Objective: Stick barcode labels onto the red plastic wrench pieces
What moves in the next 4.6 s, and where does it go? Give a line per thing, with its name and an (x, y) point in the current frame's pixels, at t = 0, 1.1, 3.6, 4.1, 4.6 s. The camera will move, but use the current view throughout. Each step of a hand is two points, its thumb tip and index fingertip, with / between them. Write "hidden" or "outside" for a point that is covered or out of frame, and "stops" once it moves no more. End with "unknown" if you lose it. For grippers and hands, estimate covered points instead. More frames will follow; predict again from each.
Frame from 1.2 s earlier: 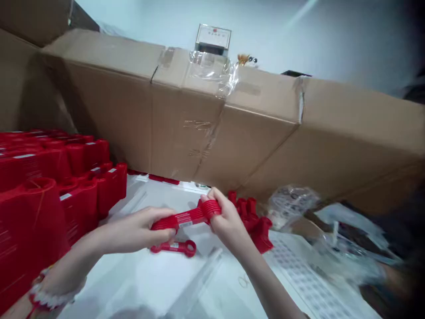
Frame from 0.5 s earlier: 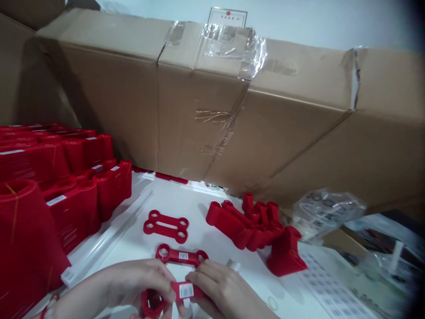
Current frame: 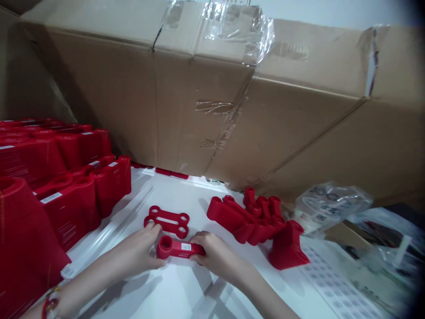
stack of labelled red wrench pieces: (181, 249) (205, 276) stops
bunch of red wrench pieces: (167, 227) (167, 227) (214, 260) (183, 203) (204, 234)
white barcode label strip: (210, 300) (210, 300) hidden (219, 207) (225, 213)

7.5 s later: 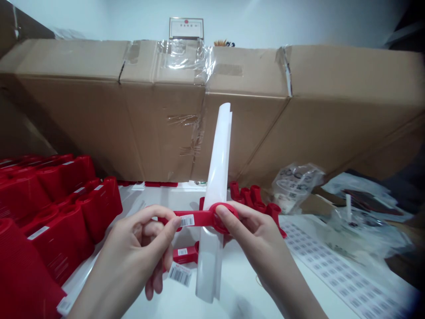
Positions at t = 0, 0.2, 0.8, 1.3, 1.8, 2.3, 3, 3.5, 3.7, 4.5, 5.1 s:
bunch of red wrench pieces: (194, 218) (194, 218) (186, 211) (183, 217) (194, 224) (202, 230) (197, 235) (199, 236) (199, 236) (194, 226) (197, 221)
white barcode label strip: (215, 200) (215, 200) (217, 198) (217, 195) (219, 197) (226, 197) (205, 199) (206, 200) (206, 199) (211, 197) (224, 188)
barcode sticker: (187, 221) (187, 221) (186, 211) (183, 218) (199, 225) (227, 264) (235, 292) (237, 298) (238, 298) (225, 288) (242, 264)
barcode sticker: (180, 274) (179, 272) (126, 169) (146, 186) (155, 199) (164, 207) (185, 238) (190, 239) (190, 239) (186, 226) (201, 221)
left hand: (184, 209)/(182, 229) (184, 210)/(180, 231) (166, 206)/(122, 208) (163, 198)/(131, 181) (160, 211)/(145, 185) (166, 219)/(152, 190) (184, 227)/(177, 234) (190, 226)/(186, 236) (189, 227)/(185, 238) (192, 215)/(162, 196) (160, 200)/(156, 206)
right hand: (213, 204)/(209, 223) (212, 206)/(208, 223) (215, 201)/(210, 219) (212, 208)/(211, 223) (224, 208)/(219, 220) (232, 210)/(231, 227) (225, 218)/(226, 244) (225, 219)/(229, 247) (225, 218)/(228, 246) (223, 215)/(222, 236) (229, 203)/(228, 221)

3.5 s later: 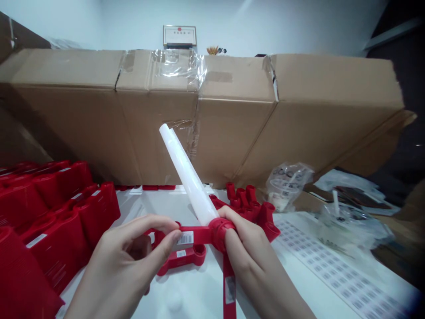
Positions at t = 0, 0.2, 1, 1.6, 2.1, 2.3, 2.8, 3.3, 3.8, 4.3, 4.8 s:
bunch of red wrench pieces: (194, 235) (194, 235) (189, 226) (192, 220) (194, 222) (204, 225) (211, 219) (220, 267) (195, 262) (206, 233) (224, 209)
white barcode label strip: (201, 200) (201, 200) (205, 198) (217, 189) (216, 187) (221, 190) (228, 191) (193, 209) (162, 195) (127, 205) (230, 232)
barcode sticker: (230, 290) (230, 290) (219, 282) (234, 259) (240, 261) (249, 255) (253, 245) hidden hidden hidden hidden
barcode sticker: (185, 237) (185, 237) (182, 226) (196, 221) (227, 262) (232, 253) (235, 241) (228, 256) (219, 277) (228, 254) (220, 267)
left hand: (185, 225)/(182, 236) (184, 226)/(181, 238) (188, 216)/(159, 198) (157, 202)/(153, 208) (166, 225)/(156, 215) (165, 208)/(165, 209) (170, 227)/(169, 224) (173, 200)/(188, 206) (170, 201)/(173, 199) (152, 187)/(144, 195) (213, 259)/(218, 261)
right hand: (218, 218)/(222, 244) (218, 217)/(221, 243) (217, 214)/(216, 234) (222, 203)/(221, 219) (221, 204)/(224, 220) (228, 202)/(232, 219) (237, 199)/(240, 212) (203, 227)/(210, 236) (204, 216)/(198, 236) (227, 202)/(216, 211) (238, 192)/(241, 208)

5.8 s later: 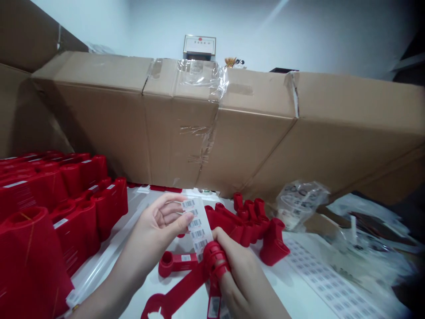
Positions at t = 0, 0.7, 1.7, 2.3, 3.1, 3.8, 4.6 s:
bunch of red wrench pieces: (188, 285) (216, 243) (215, 239) (219, 242) (211, 232) (217, 235) (209, 233)
white barcode label strip: (204, 246) (235, 259) (239, 261) (239, 267) (237, 258) (244, 254) (236, 260)
barcode sticker: (214, 307) (231, 270) (240, 292) (243, 299) (240, 281) (252, 282) (249, 290)
barcode sticker: (189, 205) hidden hidden (211, 243) (209, 232) (220, 237) (213, 259)
barcode sticker: hidden (187, 197) hidden (200, 315) (191, 247) (185, 207) (177, 202)
left hand: (195, 207)/(189, 203) (204, 235)/(189, 207) unknown
right hand: (212, 250)/(212, 264) (233, 220)/(233, 234) (238, 225)/(237, 243) (238, 228)/(239, 249) (239, 228)/(239, 239) (245, 218)/(246, 237) (241, 227)/(243, 244)

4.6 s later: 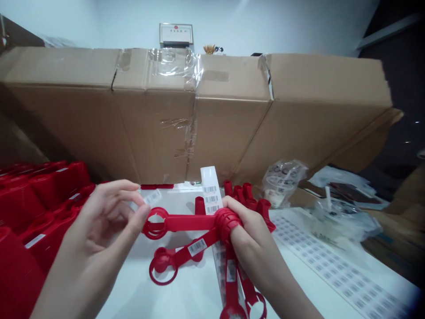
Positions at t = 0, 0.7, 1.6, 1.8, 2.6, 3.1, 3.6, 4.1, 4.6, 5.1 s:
bunch of red wrench pieces: (193, 223) (197, 232) (197, 232) (196, 233) (191, 228) (197, 235) (184, 245) (183, 253) (208, 243) (201, 235)
white barcode label strip: (218, 245) (217, 250) (217, 250) (216, 251) (212, 243) (221, 234) (209, 237) (196, 236) (204, 225) (218, 222)
barcode sticker: (231, 270) (232, 282) (233, 286) (232, 289) (226, 275) hidden hidden hidden hidden hidden
barcode sticker: (197, 247) (194, 258) (194, 260) (192, 261) (193, 251) (222, 260) (216, 286) (219, 284) (222, 282) (225, 281)
barcode sticker: (152, 198) (187, 235) (187, 233) (187, 233) (186, 228) (202, 235) (204, 281) (191, 284) (199, 277) (212, 273)
barcode sticker: hidden hidden hidden hidden hidden hidden (202, 200) (188, 214) (187, 223) (193, 238)
barcode sticker: hidden hidden hidden hidden hidden hidden (204, 210) (190, 224) (190, 242) (175, 298)
left hand: (152, 203)/(138, 189) (186, 225)/(181, 238) (185, 224)/(180, 238) (184, 224)/(180, 237) (180, 222)/(169, 217) (162, 242)/(161, 228) (159, 232)/(165, 223) (182, 215)/(180, 222) (187, 227)/(179, 244) (190, 225)/(185, 248)
right hand: (222, 212)/(224, 228) (219, 218)/(218, 233) (220, 220)/(215, 233) (219, 222)/(215, 237) (213, 212)/(216, 228) (221, 207)/(214, 210) (212, 222)/(206, 237) (205, 249)/(202, 256) (214, 236)/(209, 242) (221, 215)/(219, 228)

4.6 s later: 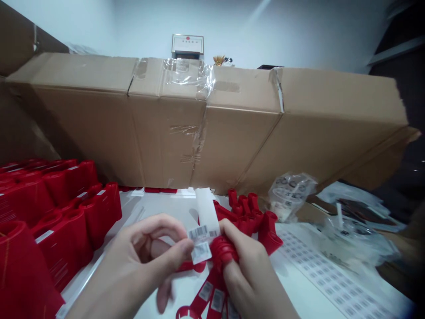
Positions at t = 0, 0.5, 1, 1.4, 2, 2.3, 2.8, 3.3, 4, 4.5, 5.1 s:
bunch of red wrench pieces: (216, 255) (210, 246) (213, 248) (213, 250) (201, 245) (206, 237) (208, 240) (202, 238) (209, 248) stops
white barcode label strip: (212, 236) (227, 233) (227, 237) (226, 237) (222, 232) (232, 225) (236, 222) (230, 228) (223, 234) stops
barcode sticker: (231, 299) (234, 297) (235, 301) (235, 309) (223, 296) (231, 287) hidden hidden hidden hidden hidden
barcode sticker: (206, 291) (220, 287) (222, 292) (221, 298) (211, 285) (220, 278) hidden hidden hidden hidden hidden
barcode sticker: (198, 233) (202, 249) (202, 250) (200, 250) (197, 246) (206, 237) (210, 246) (231, 292) hidden hidden hidden
barcode sticker: (201, 253) (184, 310) (184, 307) (184, 297) (160, 192) (158, 196) (156, 201) (164, 210) hidden hidden (200, 248)
left hand: (199, 237)/(189, 253) (200, 235)/(193, 258) (200, 236)/(192, 262) (200, 236)/(188, 260) (196, 236)/(170, 212) (180, 220)/(166, 201) (170, 218)/(152, 194) (167, 217)/(152, 204) unknown
right hand: (222, 247)/(217, 254) (230, 227)/(228, 240) (233, 234)/(225, 243) (233, 238)/(232, 250) (228, 232)/(228, 244) (233, 223)/(230, 235) (238, 219)/(237, 234) (233, 225)/(232, 240) (226, 233)/(228, 247) (228, 234)/(229, 246) (230, 238)/(232, 251)

